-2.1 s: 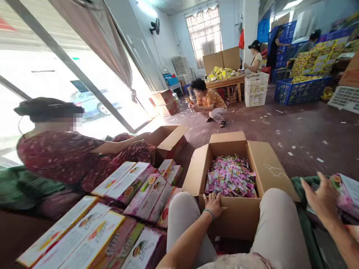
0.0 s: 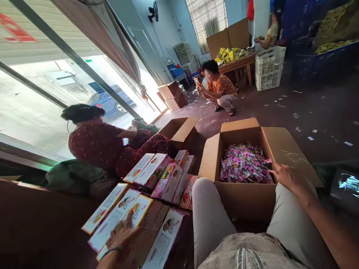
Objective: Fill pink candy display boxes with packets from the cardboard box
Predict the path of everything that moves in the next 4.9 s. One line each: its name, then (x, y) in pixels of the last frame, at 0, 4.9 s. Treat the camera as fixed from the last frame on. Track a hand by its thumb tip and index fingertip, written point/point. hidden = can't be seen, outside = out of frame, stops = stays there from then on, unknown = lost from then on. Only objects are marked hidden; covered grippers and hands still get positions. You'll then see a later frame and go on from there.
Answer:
pink and yellow grapefruit candy display box: (130, 224) (230, 136)
right hand: (272, 169)/(275, 170) (245, 138)/(251, 144)

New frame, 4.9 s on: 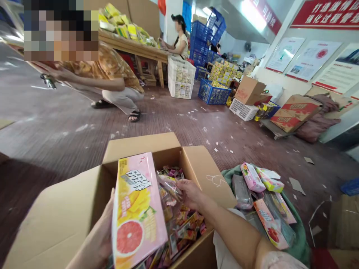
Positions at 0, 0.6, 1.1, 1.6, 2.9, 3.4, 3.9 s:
pink and yellow grapefruit candy display box: (137, 205) (127, 209) (131, 188) (163, 192) (142, 206) (157, 198) (163, 193)
right hand: (169, 185)/(178, 190) (169, 185)/(173, 189) (138, 238)/(170, 178) (148, 226)/(153, 212) (190, 169)/(172, 167) (186, 170)/(177, 163) (199, 164)/(183, 155)

